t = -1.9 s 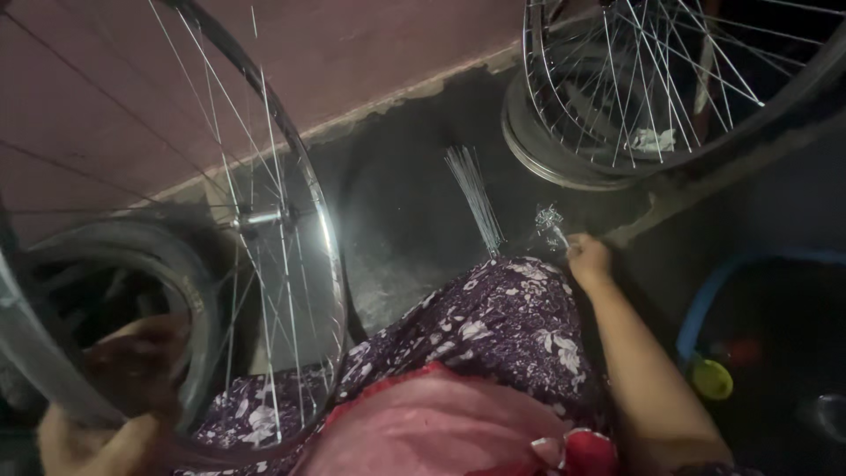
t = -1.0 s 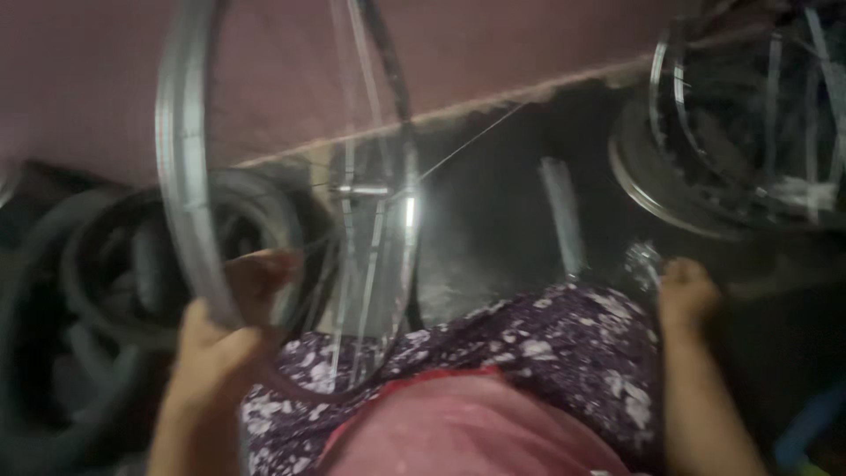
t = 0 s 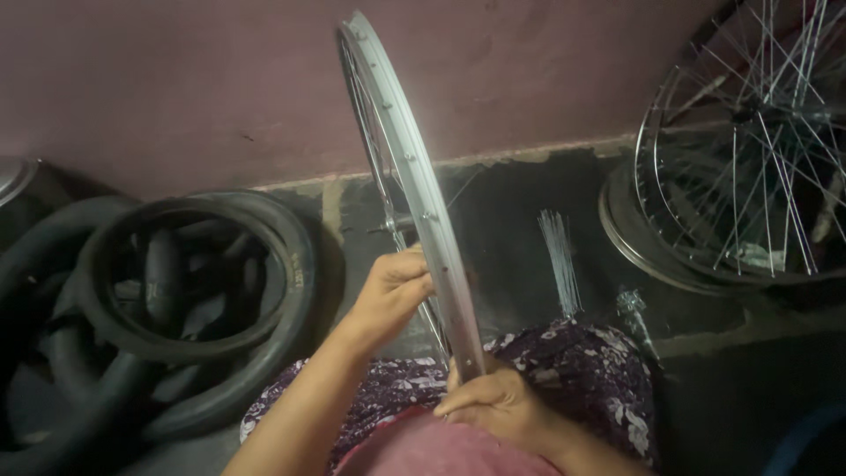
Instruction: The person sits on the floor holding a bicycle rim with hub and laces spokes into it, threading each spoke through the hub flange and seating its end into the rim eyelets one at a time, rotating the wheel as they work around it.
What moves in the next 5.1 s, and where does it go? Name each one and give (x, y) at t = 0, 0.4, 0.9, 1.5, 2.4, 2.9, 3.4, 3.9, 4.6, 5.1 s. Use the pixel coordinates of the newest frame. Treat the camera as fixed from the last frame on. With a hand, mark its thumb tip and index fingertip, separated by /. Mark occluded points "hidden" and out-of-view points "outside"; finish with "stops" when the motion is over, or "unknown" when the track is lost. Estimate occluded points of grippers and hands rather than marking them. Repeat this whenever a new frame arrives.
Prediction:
silver bicycle rim with hub and spokes: (412, 212) (407, 215) (409, 215) (405, 214) (403, 210) (397, 215) (397, 218) stops
left hand: (443, 280)/(459, 275) (445, 281)/(459, 284) (448, 276)/(460, 275) (444, 265)/(452, 260) (438, 262)/(450, 255) (446, 260)/(458, 256) (445, 271)/(459, 259) (436, 272)/(451, 261) (431, 272)/(450, 269) (432, 264)/(448, 260)
right hand: (448, 420)/(444, 415) (458, 433)/(454, 424) (510, 306)/(506, 291) (453, 273)/(446, 253) (457, 277)/(447, 258) (457, 275)/(453, 257) (467, 296)/(448, 273) (463, 307)/(447, 280) (455, 303)/(445, 277) (459, 310)/(445, 281)

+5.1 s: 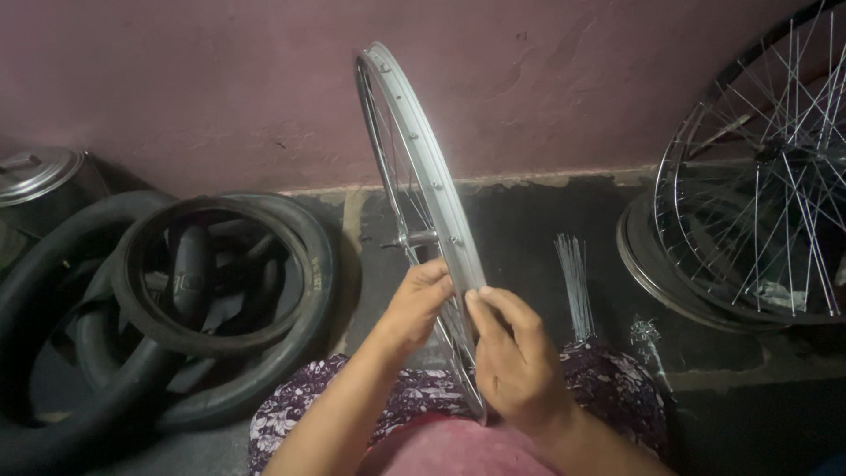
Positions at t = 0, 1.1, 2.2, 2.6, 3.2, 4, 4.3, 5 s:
left hand: (459, 278)/(475, 276) (470, 275)/(482, 256) (469, 263)/(488, 266) (469, 269)/(483, 264) (443, 253)/(442, 231) (462, 230)/(477, 229) (483, 281)/(455, 222) (469, 311)/(453, 237)
right hand: (487, 324)/(476, 294) (513, 363)/(535, 314) (507, 368)/(528, 320) (504, 369)/(523, 320) (510, 371)/(516, 327) (518, 362)/(519, 314) (499, 246)/(489, 228) (463, 258)/(464, 235)

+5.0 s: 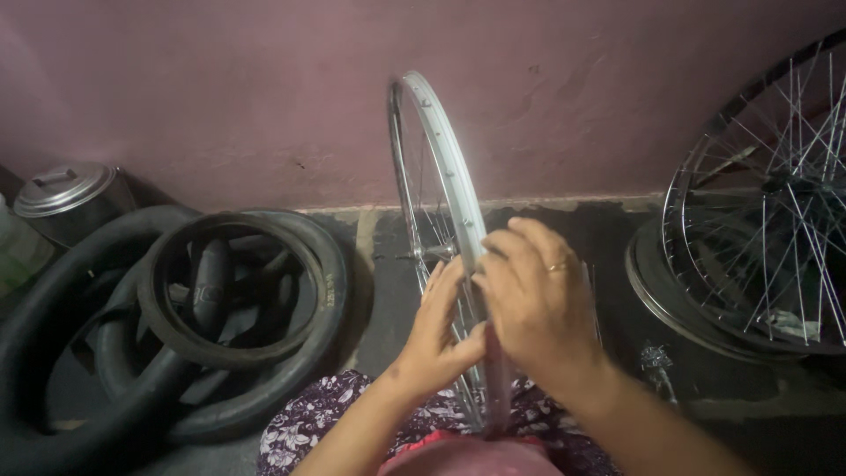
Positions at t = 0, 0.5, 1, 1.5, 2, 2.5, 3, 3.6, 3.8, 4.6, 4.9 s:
silver bicycle rim with hub and spokes: (447, 251) (409, 243) (368, 232) (382, 221) (404, 220) (415, 229) (424, 232) (420, 229) (414, 235) (420, 248) (408, 238)
left hand: (483, 331)/(470, 259) (399, 348)/(385, 279) (305, 296)/(303, 232) (314, 268)/(317, 206) (341, 264)/(345, 209) (361, 282)/(370, 233) (371, 307)/(374, 266) (372, 349)/(371, 295) (394, 372)/(373, 319) (391, 398)/(402, 340) (373, 379)/(386, 328)
right hand: (480, 279)/(482, 257) (522, 287)/(518, 268) (445, 322)/(429, 310) (433, 341)/(412, 327) (439, 301)/(425, 279) (416, 293)/(406, 278) (406, 259)/(399, 245) (414, 252)/(413, 249) (416, 252)/(411, 249) (477, 337)/(476, 316) (637, 364)/(638, 351)

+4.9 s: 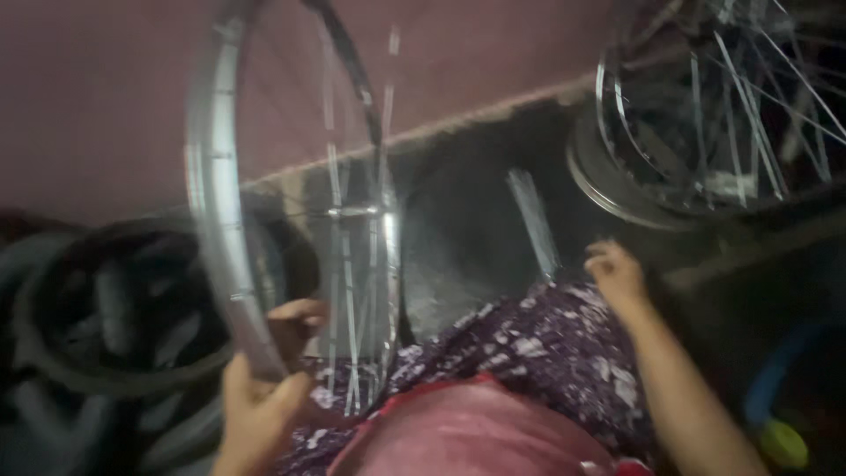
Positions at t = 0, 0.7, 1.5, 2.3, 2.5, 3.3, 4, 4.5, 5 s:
silver bicycle rim with hub and spokes: (301, 209) (296, 203) (335, 213) (358, 208) (357, 209) (333, 196) (360, 211) stops
left hand: (303, 376)/(305, 317) (298, 373)/(296, 336) (395, 375)/(399, 327) (422, 383)/(419, 323) (427, 382)/(417, 325) (403, 339)/(393, 292) (410, 256)/(432, 236) (418, 241)/(434, 244) (429, 254)/(442, 258)
right hand: (589, 262)/(588, 249) (603, 274)/(606, 267) (516, 150)/(508, 145) (283, 86)/(280, 73) (268, 128)/(237, 106) (448, 301)/(438, 305) (474, 383)/(471, 375) (473, 379)/(470, 370) (478, 393)/(474, 382)

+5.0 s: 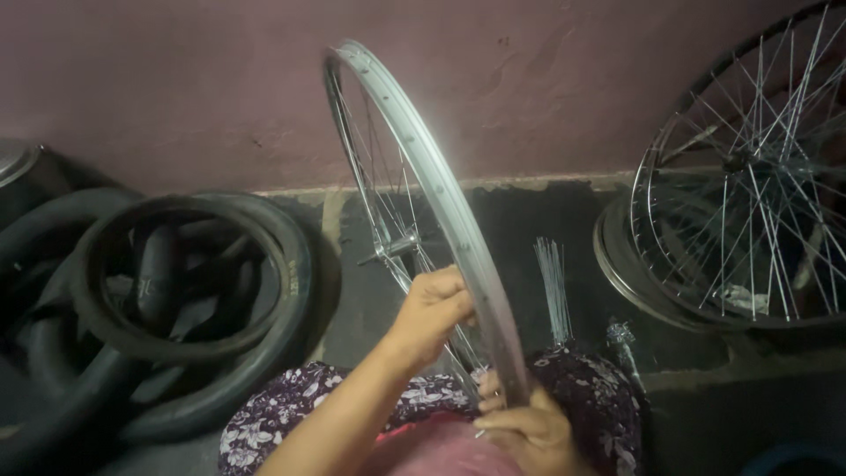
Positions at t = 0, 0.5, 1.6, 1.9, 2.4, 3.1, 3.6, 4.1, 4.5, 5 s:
left hand: (475, 289)/(484, 296) (481, 262)/(488, 276) (493, 262)/(501, 252) (491, 259)/(500, 252) (491, 260)/(499, 244) (491, 267)/(503, 250) (474, 272)/(487, 252) (466, 276)/(484, 278) (449, 244)/(451, 238) (451, 243)/(472, 242)
right hand: (483, 434)/(483, 421) (501, 405)/(499, 400) (508, 261)/(508, 248) (509, 263)/(505, 247) (524, 279)/(504, 256) (518, 289)/(503, 261) (508, 302)/(501, 268) (496, 352)/(495, 311) (496, 356)/(488, 319) (492, 362)/(479, 332)

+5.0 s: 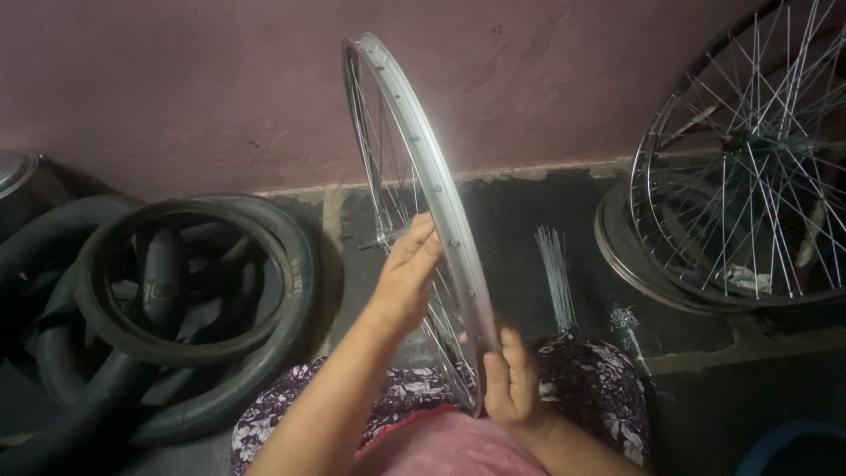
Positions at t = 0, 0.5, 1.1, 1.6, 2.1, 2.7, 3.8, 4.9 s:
silver bicycle rim with hub and spokes: (419, 229) (420, 229) (418, 227) (419, 227) (416, 228) (374, 224) (403, 220) (382, 224)
left hand: (445, 234)/(466, 232) (445, 235)/(466, 233) (445, 252)/(470, 242) (445, 251)/(468, 240) (438, 210)/(445, 196) (378, 256)/(344, 199) (327, 302)/(333, 215) (334, 302)/(347, 265)
right hand: (491, 351)/(477, 321) (493, 353)/(476, 323) (494, 356)/(475, 330) (491, 359)/(477, 329) (489, 364)/(472, 340) (398, 410)/(387, 352) (491, 243)/(488, 242) (411, 268)/(389, 250)

